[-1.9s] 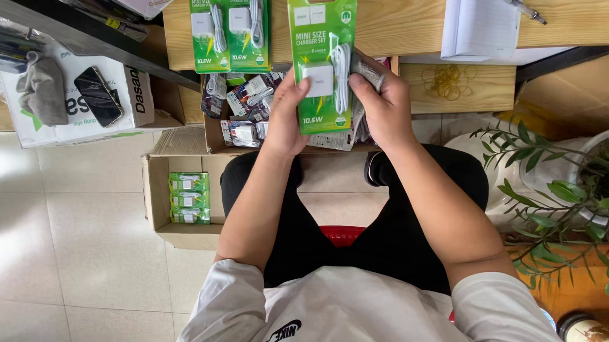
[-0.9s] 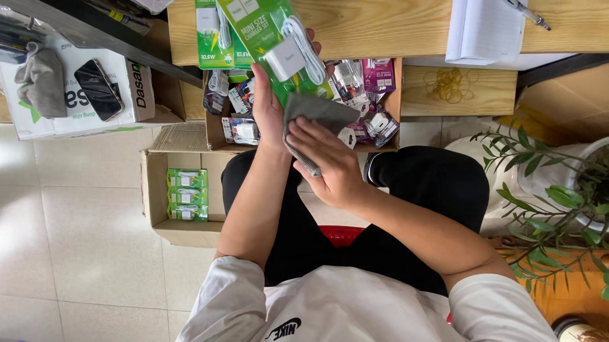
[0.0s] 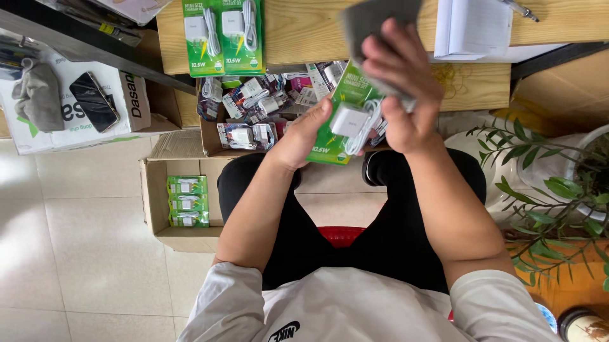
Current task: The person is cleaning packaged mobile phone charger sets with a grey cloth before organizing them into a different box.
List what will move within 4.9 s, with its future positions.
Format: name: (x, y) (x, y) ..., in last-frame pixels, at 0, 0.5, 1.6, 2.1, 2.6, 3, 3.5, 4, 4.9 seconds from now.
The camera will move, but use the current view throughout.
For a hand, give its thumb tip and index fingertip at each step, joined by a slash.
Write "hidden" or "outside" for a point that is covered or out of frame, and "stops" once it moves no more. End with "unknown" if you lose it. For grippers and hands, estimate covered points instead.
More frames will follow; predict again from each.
green charger set pack: (352, 112) (332, 98) (298, 83) (296, 81) (292, 76) (289, 72) (285, 66) (278, 57) (190, 102)
grey cleaning cloth: (379, 33) (383, 60) (379, 79) (373, 81) (373, 81) (372, 80) (368, 80) (384, 69) (377, 71)
left hand: (328, 103)/(355, 89) (298, 97)/(352, 94) (261, 88)/(330, 72) (260, 86)/(327, 70) (256, 80)/(322, 63) (253, 77)/(315, 56) (254, 77)/(311, 49) (273, 70)/(282, 50) (190, 98)/(191, 85)
right hand: (398, 93)/(377, 57) (402, 82)/(372, 75) (411, 42)/(383, 50) (401, 44)/(374, 54) (399, 46)/(372, 53) (400, 46)/(371, 53) (398, 45)/(372, 53) (429, 29)/(406, 28) (407, 32)/(397, 15)

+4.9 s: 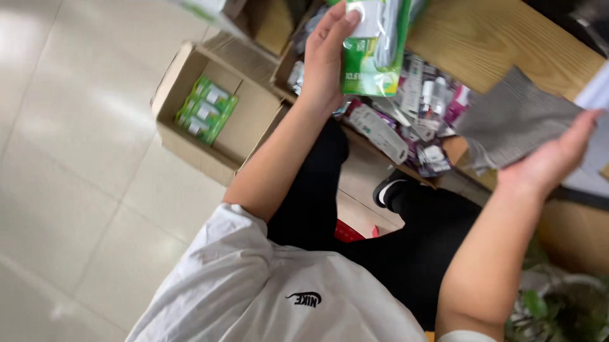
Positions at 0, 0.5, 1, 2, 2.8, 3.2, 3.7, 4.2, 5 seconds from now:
green charger set pack: (375, 28) (232, 108) (234, 88) (226, 75) stops
grey cleaning cloth: (514, 122) (454, 167) (450, 162) (414, 152) (394, 249) (409, 267) (470, 309) (379, 232) (422, 203)
left hand: (354, 22)/(359, 11) (231, 111)/(235, 112) (228, 90)/(225, 97) (247, 143)/(248, 131) (385, 232)/(383, 226) (385, 239)/(379, 232) (428, 258)/(447, 246) (371, 183)/(367, 183) (387, 16)/(375, 28)
right hand: (594, 111)/(570, 87) (509, 145)/(487, 143) (489, 137)/(480, 143) (463, 142)/(443, 125) (430, 253)/(422, 248) (441, 282)/(452, 280) (515, 329)/(567, 341) (426, 231)/(387, 206) (469, 199)/(444, 185)

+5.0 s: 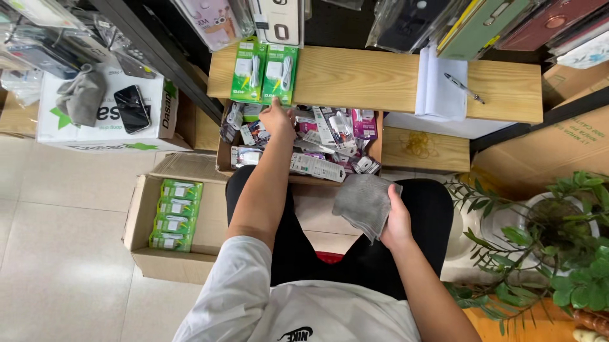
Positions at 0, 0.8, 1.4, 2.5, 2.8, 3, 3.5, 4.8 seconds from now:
green charger set pack: (280, 72) (342, 166) (318, 191) (337, 191) (336, 191) (336, 191) (330, 189) (306, 297)
grey cleaning cloth: (364, 203) (371, 176) (350, 189) (349, 211) (348, 214) (349, 210) (343, 198) (340, 296)
left hand: (274, 99)/(272, 109) (332, 204)/(326, 174) (301, 187)/(326, 180) (340, 220)/(335, 179) (332, 221)/(331, 181) (325, 215)/(332, 182) (323, 213)/(329, 180) (291, 266)/(292, 264)
right hand: (389, 182)/(371, 182) (372, 167)/(365, 165) (358, 187)/(355, 188) (341, 210)/(343, 182) (342, 220)/(337, 194) (344, 213)/(337, 192) (329, 221)/(327, 198) outside/(318, 310)

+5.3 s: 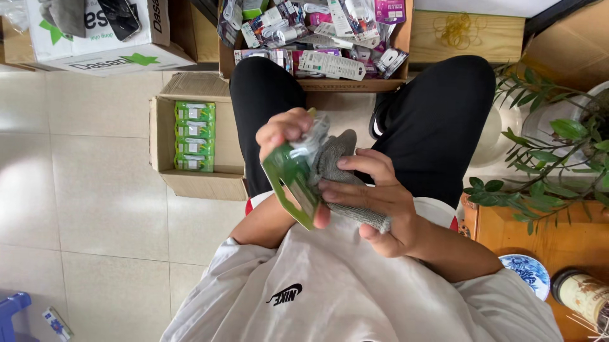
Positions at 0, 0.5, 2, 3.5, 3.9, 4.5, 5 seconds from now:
green charger set pack: (298, 171) (288, 149) (308, 131) (302, 124) (315, 138) (296, 112) (310, 125)
grey cleaning cloth: (343, 176) (338, 173) (340, 141) (379, 146) (351, 120) (354, 156) (381, 134)
left hand: (301, 179)/(287, 153) (267, 217)/(266, 106) (272, 126)/(302, 87) (249, 96)/(306, 71) (278, 105)/(313, 109) (247, 99)/(303, 70) (277, 113)/(298, 76)
right hand: (366, 233)/(324, 196) (359, 228)/(321, 197) (329, 190)/(330, 139) (397, 156)/(389, 140) (349, 162)/(346, 118) (356, 177)/(351, 147) (398, 140)/(393, 161)

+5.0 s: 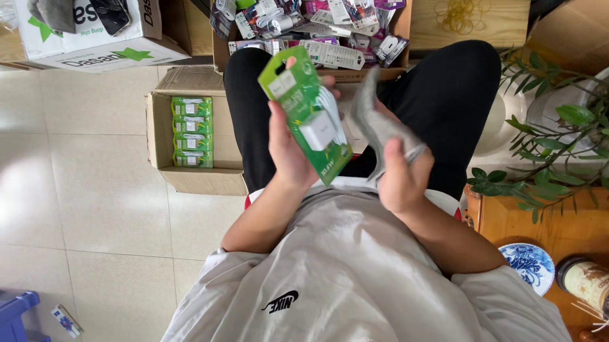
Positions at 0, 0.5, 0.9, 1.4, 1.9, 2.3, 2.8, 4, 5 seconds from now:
green charger set pack: (306, 116) (302, 101) (288, 103) (279, 103) (271, 110) (275, 118) (259, 136) (254, 116) (274, 117)
grey cleaning cloth: (381, 123) (326, 135) (340, 140) (338, 152) (341, 159) (334, 173) (339, 163) (368, 153) (369, 144)
left hand: (271, 104)/(293, 65) (266, 102)/(319, 65) (250, 106)/(268, 55) (236, 115)/(249, 58) (226, 136)/(232, 68) (227, 146)/(235, 74) (215, 182)/(206, 106) (207, 132)/(209, 69) (211, 120)/(235, 59)
right hand: (399, 130)/(394, 151) (320, 195)/(307, 154) (326, 197)/(316, 157) (333, 200)/(321, 162) (333, 220)/(311, 181) (324, 227)/(301, 189) (335, 215)/(318, 175) (393, 155)/(376, 133) (389, 131)/(366, 128)

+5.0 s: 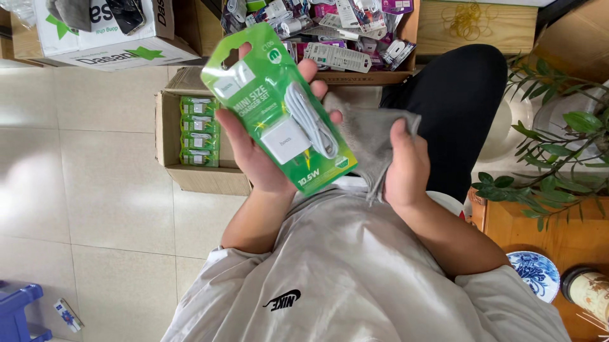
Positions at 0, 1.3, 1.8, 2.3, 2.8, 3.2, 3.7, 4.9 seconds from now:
green charger set pack: (281, 110) (301, 112) (299, 115) (264, 104) (265, 95) (266, 106) (272, 105) (278, 131)
grey cleaning cloth: (373, 141) (366, 119) (326, 126) (328, 139) (331, 135) (334, 156) (344, 163) (343, 170)
left hand: (219, 112)/(244, 53) (260, 122)/(276, 65) (259, 136)/(292, 55) (196, 104)/(203, 44) (256, 115)/(293, 72) (261, 135)/(293, 84) (255, 127)/(301, 75) (286, 170)/(301, 95)
right hand: (393, 128)/(370, 126) (404, 171)/(383, 111) (317, 189)/(303, 148) (329, 185)/(315, 153) (326, 182)/(306, 145) (333, 175)/(314, 159) (346, 178)/(322, 158) (344, 188)/(330, 152)

